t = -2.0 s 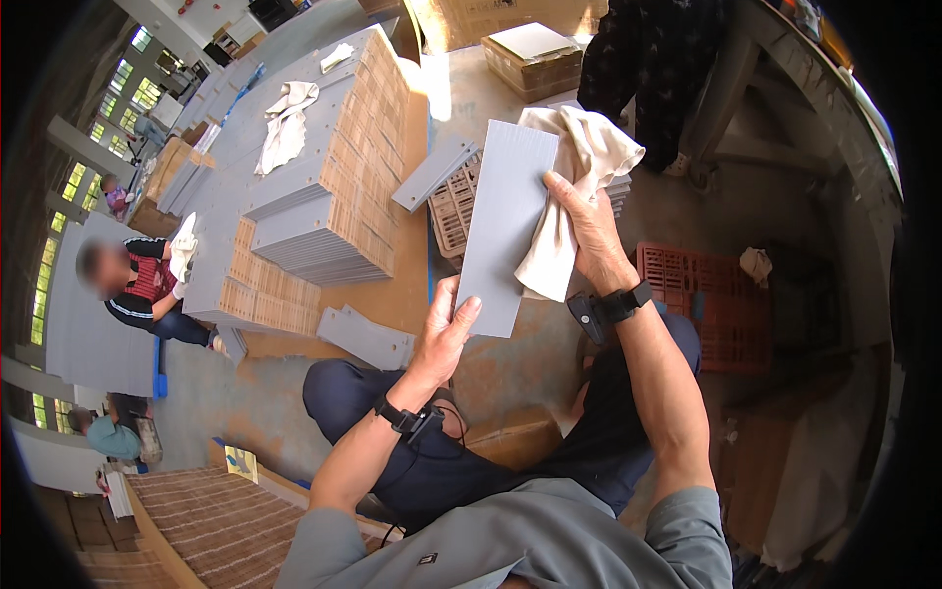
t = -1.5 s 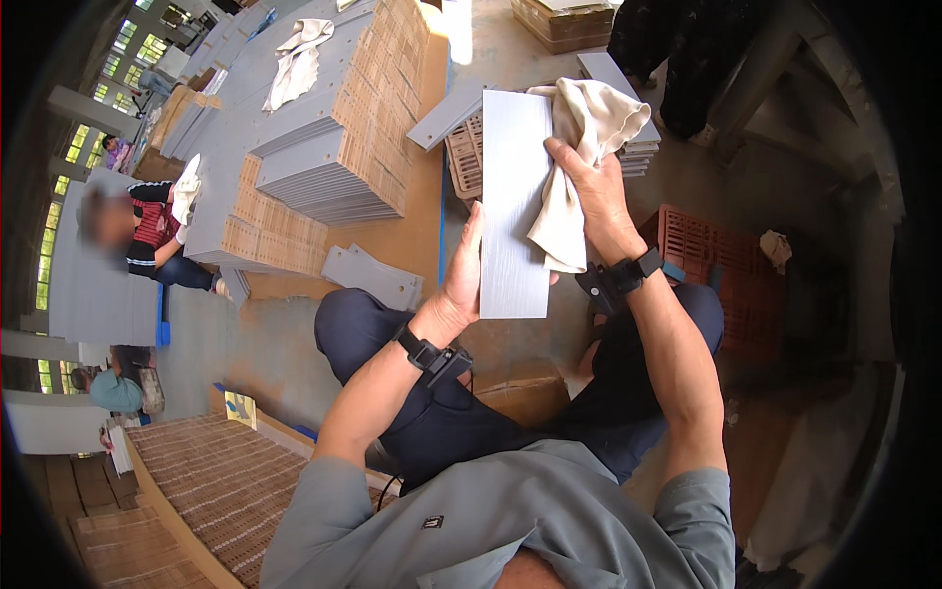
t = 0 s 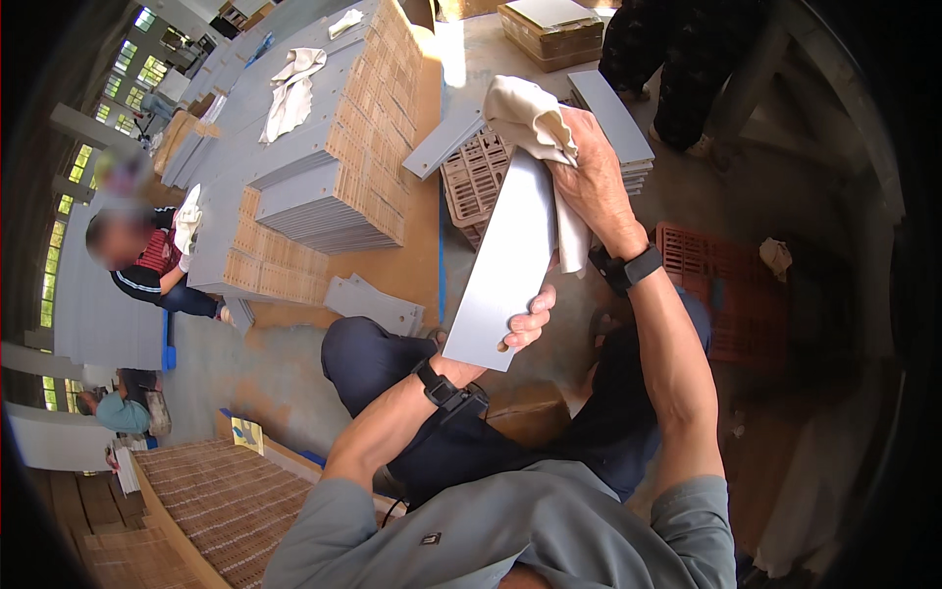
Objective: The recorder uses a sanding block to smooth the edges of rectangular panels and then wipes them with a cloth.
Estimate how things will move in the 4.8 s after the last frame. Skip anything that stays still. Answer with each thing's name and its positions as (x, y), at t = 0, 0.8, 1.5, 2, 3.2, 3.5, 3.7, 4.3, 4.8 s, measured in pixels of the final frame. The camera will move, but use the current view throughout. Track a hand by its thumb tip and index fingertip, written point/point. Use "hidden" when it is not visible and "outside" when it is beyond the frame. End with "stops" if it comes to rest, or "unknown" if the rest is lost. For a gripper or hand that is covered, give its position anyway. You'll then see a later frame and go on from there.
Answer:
grey rectangular panel with two holes: (508, 258) (464, 235) (437, 235) (433, 225) (444, 228) (480, 229) (483, 227) (514, 233) (489, 223)
off-white wiping cloth: (542, 144) (623, 141) (612, 147) (593, 271) (555, 472) (579, 471) stops
blue sanding block: (715, 290) (715, 290) (715, 290) (715, 290) (715, 290) (715, 290) (715, 290) (719, 280) (610, 338)
left hand: (506, 264)/(547, 282) (465, 240)/(518, 230) (435, 236)/(494, 219) (426, 227)/(487, 204) (457, 244)/(511, 222) (415, 227)/(526, 222) (432, 219)/(527, 214) (476, 212)/(553, 216) (446, 203)/(521, 191)
right hand: (539, 162)/(535, 128) (610, 115)/(611, 114) (597, 126)/(599, 119) (571, 298)/(569, 268) (576, 524)/(566, 471) (717, 328)/(722, 322) (714, 298)/(730, 298) (712, 286)/(723, 283) (598, 367)/(628, 330)

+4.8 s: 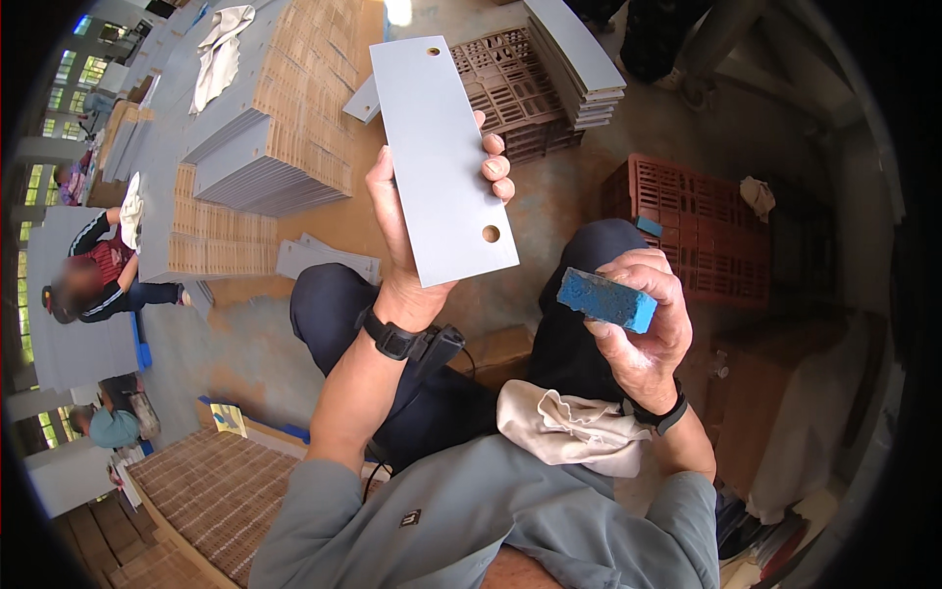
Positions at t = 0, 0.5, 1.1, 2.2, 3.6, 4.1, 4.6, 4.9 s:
grey rectangular panel with two holes: (442, 159) (426, 165) (417, 167) (444, 145) (534, 149) stops
blue sanding block: (605, 299) (539, 277) (543, 277) (594, 250) (660, 116) stops
left hand: (389, 140)/(478, 120) (370, 147)/(464, 122) (363, 152)/(459, 121) (418, 190)/(482, 138) (497, 231)/(457, 140) stops
right hand: (583, 321)/(617, 279) (541, 300)/(557, 264) (539, 294)/(555, 261) (581, 274)/(601, 249) (647, 146)/(666, 113) (645, 147)/(662, 114) (650, 141)/(666, 114) (648, 139)/(665, 112)

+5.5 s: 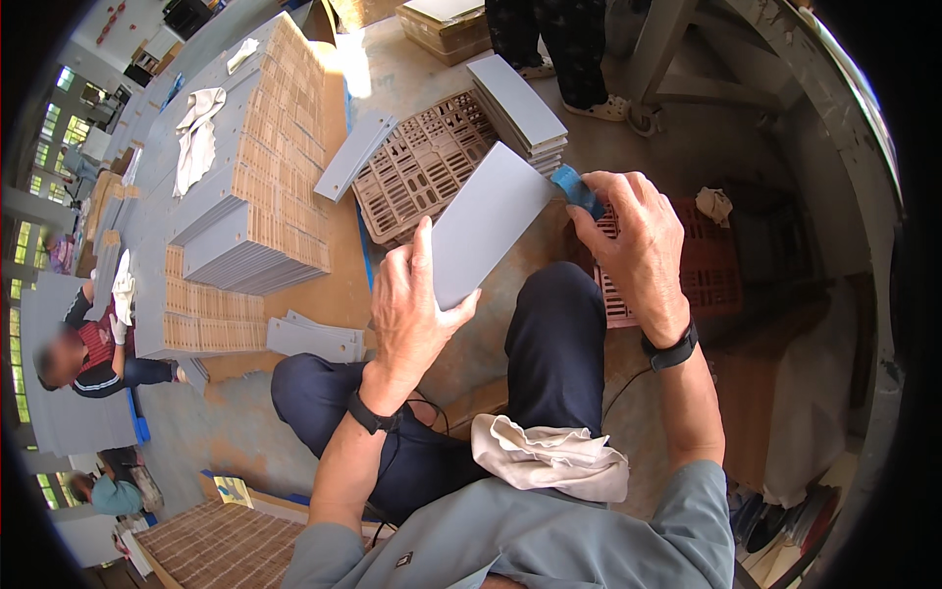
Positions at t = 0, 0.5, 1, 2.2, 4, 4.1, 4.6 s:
grey rectangular panel with two holes: (486, 221) (481, 228) (487, 230) (295, 350) (296, 335) stops
off-white wiping cloth: (549, 458) (549, 458) (549, 458) (539, 457) (598, 398) (599, 397) (608, 265)
blue sanding block: (577, 190) (674, 198) (653, 261) (659, 271) stops
grey rectangular panel with two holes: (517, 97) (517, 97) (517, 97) (517, 97) (519, 96) (516, 96) (479, 129)
left hand: (463, 294)/(423, 220) (460, 297)/(414, 224) (466, 294)/(421, 222) (291, 336)/(301, 342) (532, 136)/(503, 141) (529, 135)/(503, 140) (469, 184)/(470, 183)
right hand: (580, 213)/(592, 184) (672, 216)/(685, 208) (654, 271)/(667, 265) (530, 462)/(497, 431) (595, 387)/(580, 343) (599, 387)/(584, 343) (625, 224)/(633, 186)

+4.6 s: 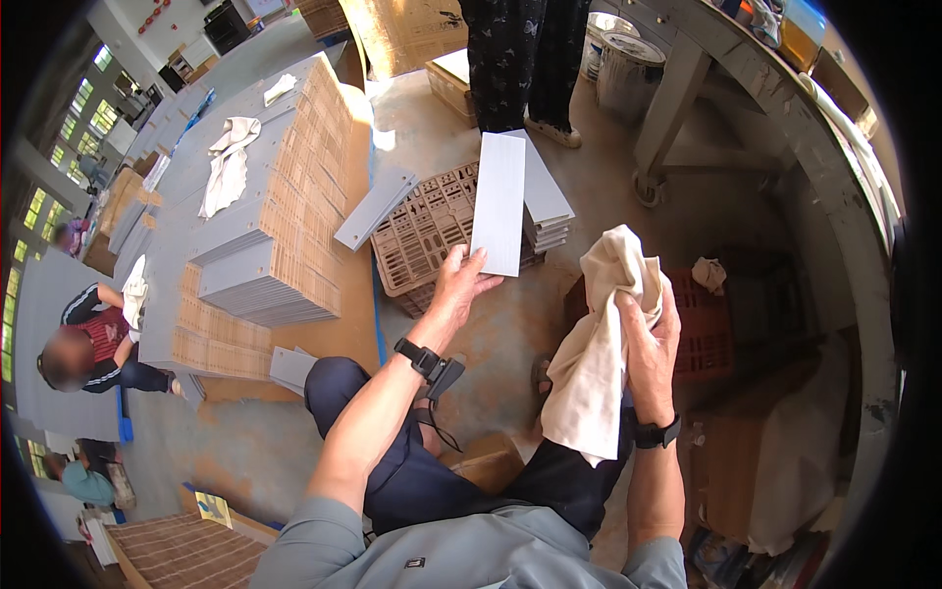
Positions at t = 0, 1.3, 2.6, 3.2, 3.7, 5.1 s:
off-white wiping cloth: (603, 336) (526, 285) (485, 360) (392, 361) (509, 289) (503, 273)
grey rectangular panel with two holes: (499, 203) (444, 279) (401, 276) (400, 323) (434, 347) (444, 357)
left hand: (483, 250)/(484, 249) (411, 355)/(413, 339) (366, 251)/(385, 239) (400, 292)/(439, 281) (391, 304)/(459, 287) (408, 318)/(468, 304)
right hand: (621, 300)/(631, 265) (537, 224)/(529, 215) (459, 389)/(436, 377) (415, 378)/(383, 369) (506, 236)/(508, 214) (497, 247)/(502, 221)

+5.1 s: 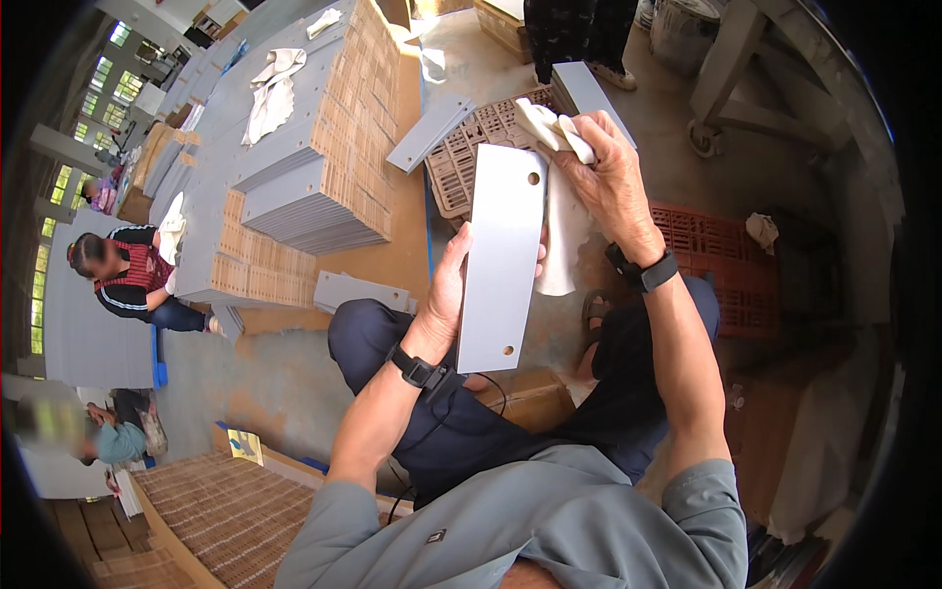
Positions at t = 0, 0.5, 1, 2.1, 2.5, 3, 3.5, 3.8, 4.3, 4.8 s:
off-white wiping cloth: (561, 184) (608, 449) (599, 453) stops
blue sanding block: (707, 285) (707, 285) (707, 285) (721, 197) (678, 183) (662, 188) (656, 181) (655, 183) (660, 187) (659, 193)
grey rectangular panel with two holes: (502, 258) (526, 268) (547, 272) (595, 310) stops
left hand: (462, 223)/(524, 217) (488, 222)/(551, 218) (518, 226)/(575, 233) (576, 269)/(626, 294) stops
right hand: (555, 157)/(560, 131) (598, 444)/(602, 413) (711, 298)/(725, 297) (725, 208)/(701, 189) (674, 207)/(665, 176) (654, 221)/(660, 175) (649, 214)/(652, 169) (650, 215)/(653, 171) (653, 217)/(654, 177) (651, 224)/(652, 180)

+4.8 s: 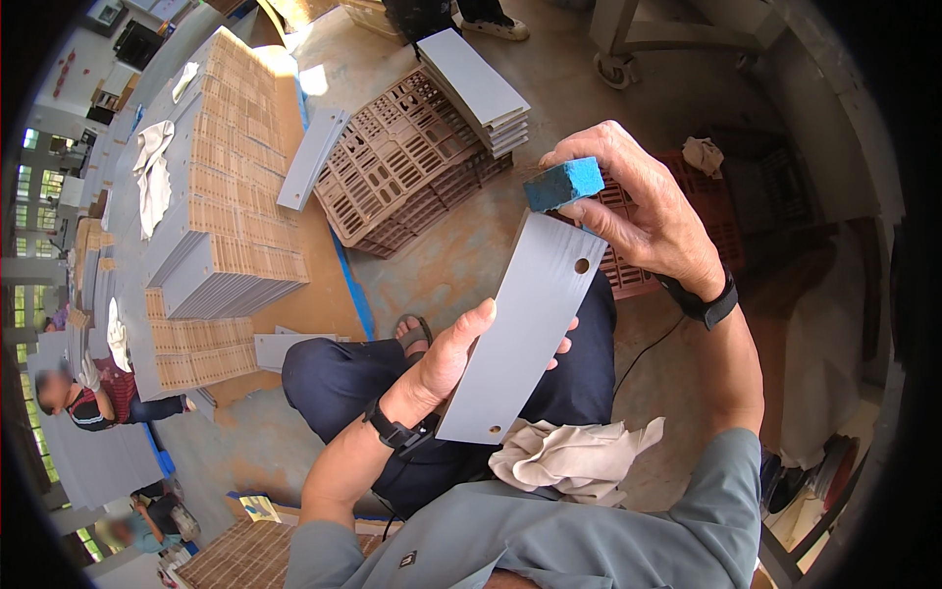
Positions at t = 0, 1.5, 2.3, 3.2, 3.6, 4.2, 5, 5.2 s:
blue sanding block: (564, 184) (668, 144) (502, 150) (520, 151) (523, 160) (544, 137) (519, 191) (522, 128)
grey rectangular panel with two holes: (523, 327) (475, 280) (453, 278) (466, 282) stops
left hand: (486, 294)/(559, 301) (499, 325)/(454, 226) (480, 310)/(428, 229) (492, 320)/(449, 233) unknown
right hand: (563, 220)/(551, 167) (662, 168)/(662, 127) (506, 185)/(497, 130) (523, 184)/(516, 140) (529, 191)/(521, 145) (559, 168)/(550, 115) (545, 201)/(513, 169) (541, 152)/(518, 119)

